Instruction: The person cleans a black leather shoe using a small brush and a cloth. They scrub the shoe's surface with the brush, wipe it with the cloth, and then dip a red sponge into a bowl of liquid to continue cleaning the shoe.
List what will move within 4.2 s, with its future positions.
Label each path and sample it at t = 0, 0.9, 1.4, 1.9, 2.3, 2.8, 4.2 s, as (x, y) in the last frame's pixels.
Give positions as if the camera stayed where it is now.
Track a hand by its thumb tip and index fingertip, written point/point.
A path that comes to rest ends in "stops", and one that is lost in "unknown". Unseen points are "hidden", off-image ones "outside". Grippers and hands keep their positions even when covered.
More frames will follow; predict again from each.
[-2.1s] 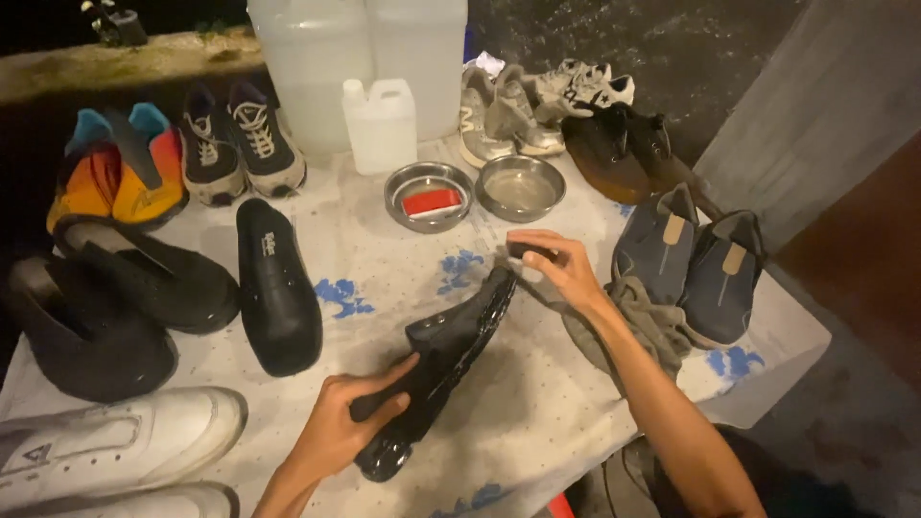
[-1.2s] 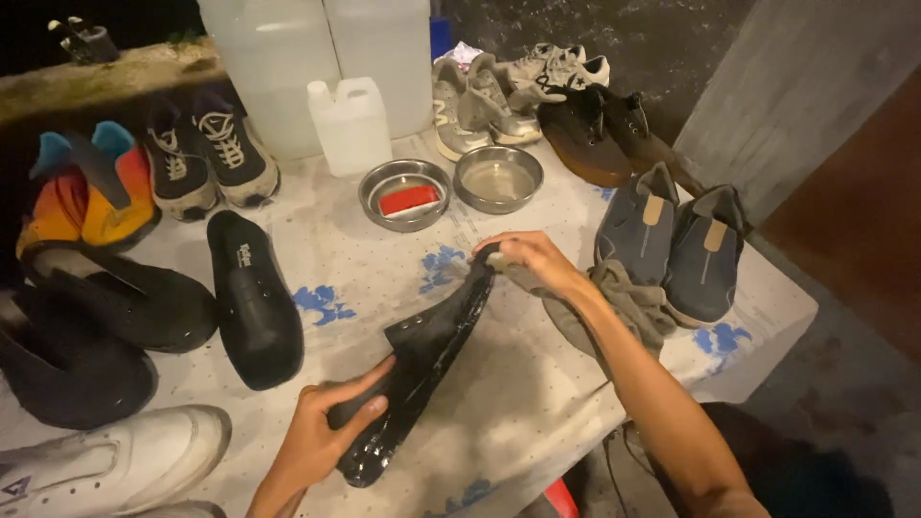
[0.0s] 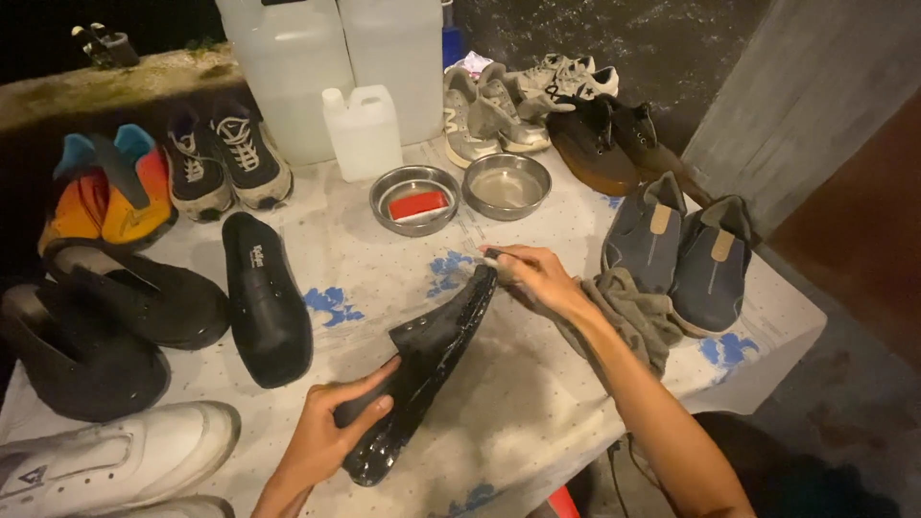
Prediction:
black leather shoe: (423, 368) (423, 373) (420, 374) (418, 374) (416, 373) (412, 374) (412, 351)
small black brush with pale bristles: (494, 259) (505, 270) (498, 285) (494, 323) (482, 340) (458, 372) (439, 388)
left hand: (391, 398)/(397, 361) (392, 400)/(397, 363) (394, 400)/(399, 360) (394, 406)/(402, 366) (391, 397)/(399, 359) (388, 396)/(394, 356) (385, 372)/(392, 337)
right hand: (498, 258)/(482, 248) (505, 291)/(493, 248) (477, 337)/(478, 288) (471, 343)/(474, 297) (460, 363)/(460, 319) (430, 404)/(434, 357) (419, 429)/(457, 344)

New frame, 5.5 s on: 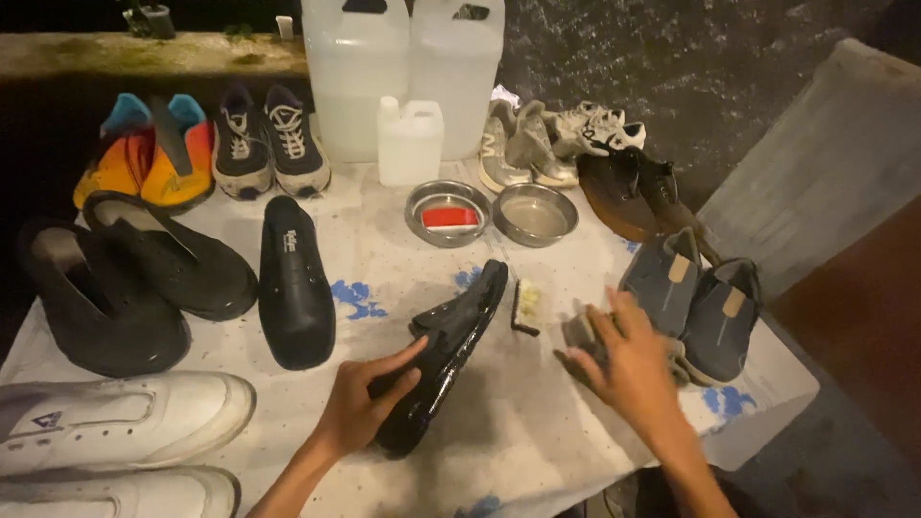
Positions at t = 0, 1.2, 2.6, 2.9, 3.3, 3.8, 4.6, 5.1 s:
black leather shoe: (443, 353) (451, 364) (448, 342) (455, 293) (450, 278) (424, 258) (435, 270) (437, 268)
grey-green cloth: (604, 345) (533, 322) (468, 388) (489, 403) (559, 401) (514, 412) (534, 398) (522, 405)
left hand: (419, 373)/(425, 341) (422, 384)/(434, 347) (434, 349)/(420, 295) (446, 309)/(437, 262) (432, 281)/(414, 233) (399, 274)/(381, 234) (419, 302)/(392, 268) (413, 297)/(378, 263)
right hand: (571, 354)/(588, 309) (529, 282)/(527, 298) (443, 430)/(444, 395) (449, 437)/(432, 432) (550, 427)/(556, 397) (504, 408)/(503, 397) (498, 394)/(505, 373) (494, 416)/(487, 398)

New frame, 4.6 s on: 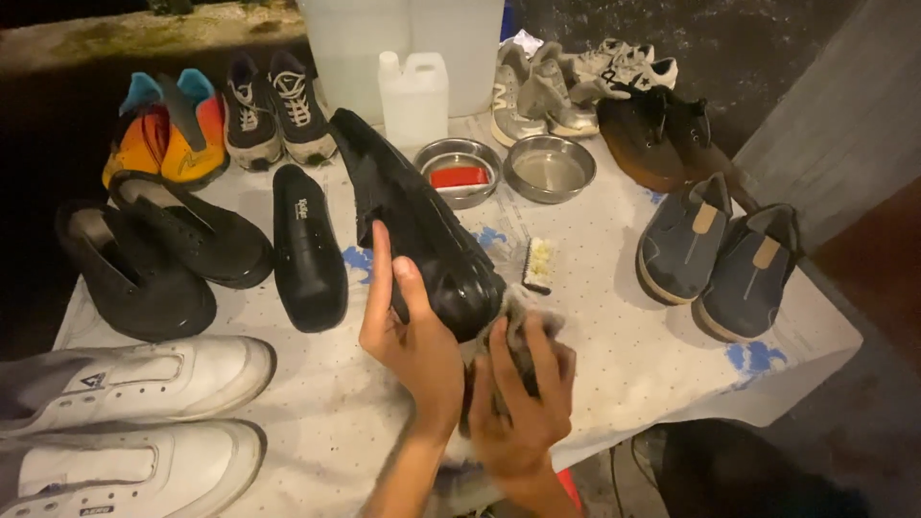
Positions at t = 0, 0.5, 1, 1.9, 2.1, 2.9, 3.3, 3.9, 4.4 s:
black leather shoe: (417, 227) (419, 226) (430, 229) (442, 212) (455, 230) (465, 244) (496, 250) (438, 233) (402, 204)
grey-green cloth: (518, 353) (508, 359) (532, 343) (526, 338) (523, 328) (530, 349) (605, 211) (493, 344) (516, 340)
left hand: (400, 260)/(375, 228) (393, 255)/(362, 223) (419, 272)/(386, 235) (414, 320)/(375, 274) (429, 338)/(395, 294) (472, 359)/(407, 273) (476, 368)/(455, 303) (445, 360)/(385, 297) (429, 299)/(362, 237)
right hand: (489, 350)/(496, 329) (487, 371)/(480, 354) (520, 341)/(531, 305) (497, 367)/(487, 321) (516, 341)/(504, 295) (512, 360)/(514, 316) (625, 222)/(630, 144) (476, 366)/(469, 331) (513, 343)/(504, 304)

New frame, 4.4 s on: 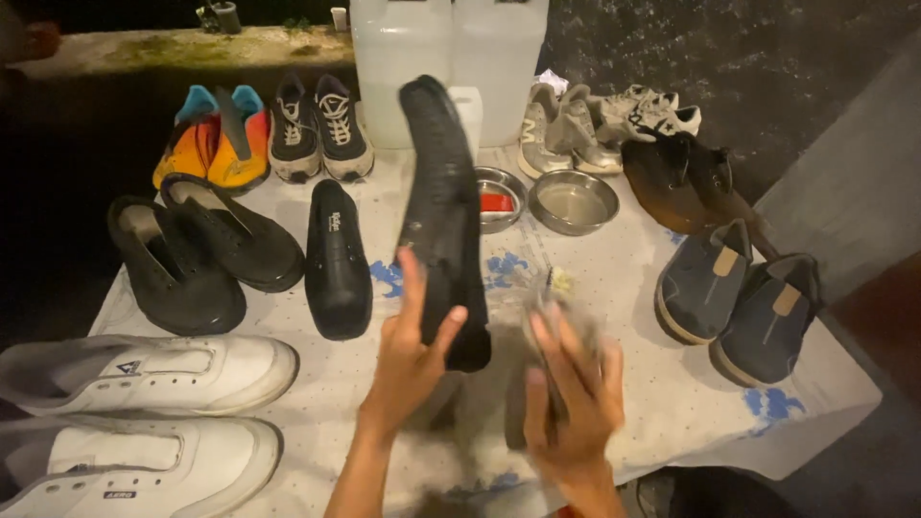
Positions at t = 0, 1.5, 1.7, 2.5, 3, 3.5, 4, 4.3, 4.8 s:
black leather shoe: (442, 223) (497, 314) (507, 329) (476, 361) (468, 363) (462, 341) (432, 351) (418, 344) (414, 360)
grey-green cloth: (544, 360) (657, 274) (628, 356) (613, 366) (610, 354) (673, 320) (583, 346) (599, 351) (630, 312)
left hand: (460, 314)/(402, 250) (461, 411)/(436, 327) (456, 415)/(432, 328) (440, 352)/(402, 302) (441, 334)/(406, 296) (448, 283)/(420, 231) (428, 275)/(409, 211) (391, 284)/(380, 212) (351, 321)/(372, 248)
right hand: (541, 362)/(535, 325) (577, 309)/(609, 204) (541, 338)/(554, 248) (604, 374)/(599, 288) (528, 419)/(505, 357) (584, 444)/(533, 378) (517, 373)/(507, 332) (583, 321)/(569, 285) (562, 302)/(550, 278)

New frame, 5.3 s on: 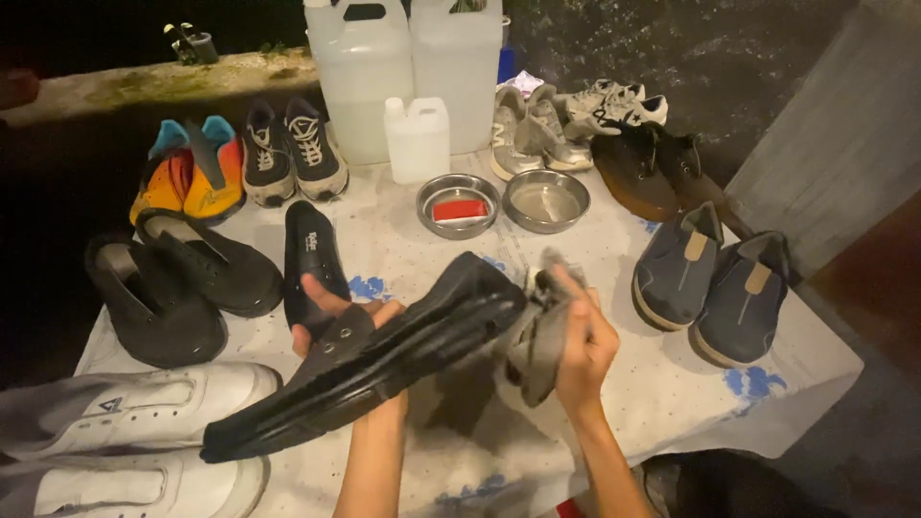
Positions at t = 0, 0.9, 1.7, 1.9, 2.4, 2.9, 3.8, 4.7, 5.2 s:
black leather shoe: (374, 360) (439, 381) (454, 343) (457, 331) (432, 349) (431, 327) (430, 310) (436, 318) (435, 320)
small black brush with pale bristles: (523, 289) (523, 289) (523, 289) (523, 289) (507, 244) (413, 174) (402, 174) stops
grey-green cloth: (538, 334) (535, 408) (636, 334) (620, 336) (567, 323) stops
left hand: (298, 333)/(307, 275) (439, 328)/(429, 279) (468, 390)/(478, 293) (466, 389)/(469, 303) (426, 331)/(419, 318) (430, 349)/(437, 309) (429, 350)/(441, 318) (433, 359)/(444, 339) (430, 356)/(445, 341)
right hand: (581, 302)/(557, 273) (542, 366)/(535, 354) (578, 341)/(594, 305) (568, 342)/(585, 288) (537, 280)/(539, 228) (424, 187)/(465, 178) (456, 210)/(458, 210) (463, 227)/(453, 207) (458, 227)/(452, 207)

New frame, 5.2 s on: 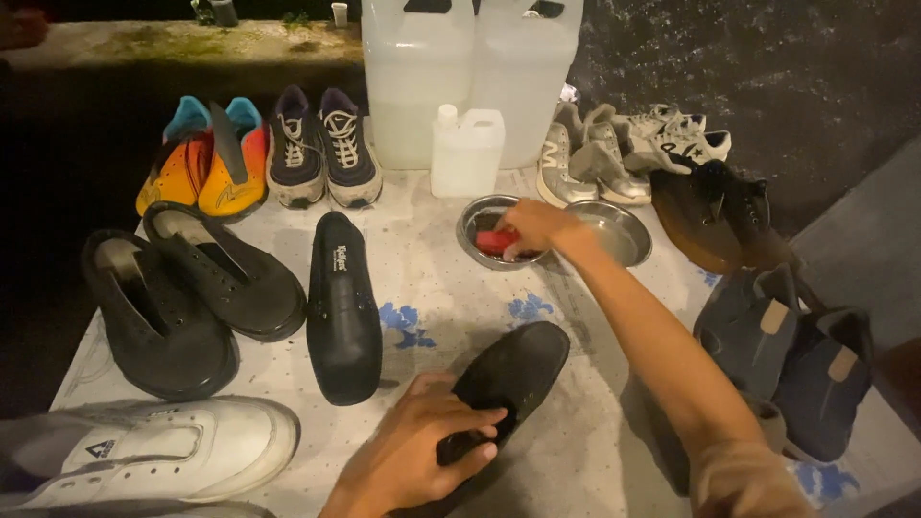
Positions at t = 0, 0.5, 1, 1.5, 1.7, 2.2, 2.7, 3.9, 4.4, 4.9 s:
black leather shoe: (501, 396) (500, 392) (519, 384) (512, 398) (512, 398) (512, 398) (523, 391) (520, 391) (521, 387) (513, 381)
red sponge brush: (498, 240) (506, 212) (514, 171) (509, 206) (506, 203) (507, 208) (537, 132) (534, 133) (515, 198) (501, 205)
left hand: (496, 445)/(506, 418) (466, 472)/(532, 424) (483, 422)/(520, 402) (415, 367)/(417, 325) (421, 358)/(390, 310) (448, 367)/(435, 324) (492, 448)/(506, 385) (501, 465)/(511, 410) (501, 460)/(512, 407) (479, 417)/(473, 367)
right hand: (506, 259)/(499, 234) (507, 227)/(506, 217) (519, 188)/(515, 157) (517, 221)/(516, 190) (512, 222)/(511, 192) (513, 226)/(509, 199) (542, 153)/(532, 121) (537, 150)/(543, 110) (522, 214)/(518, 194) (511, 220)/(501, 195)

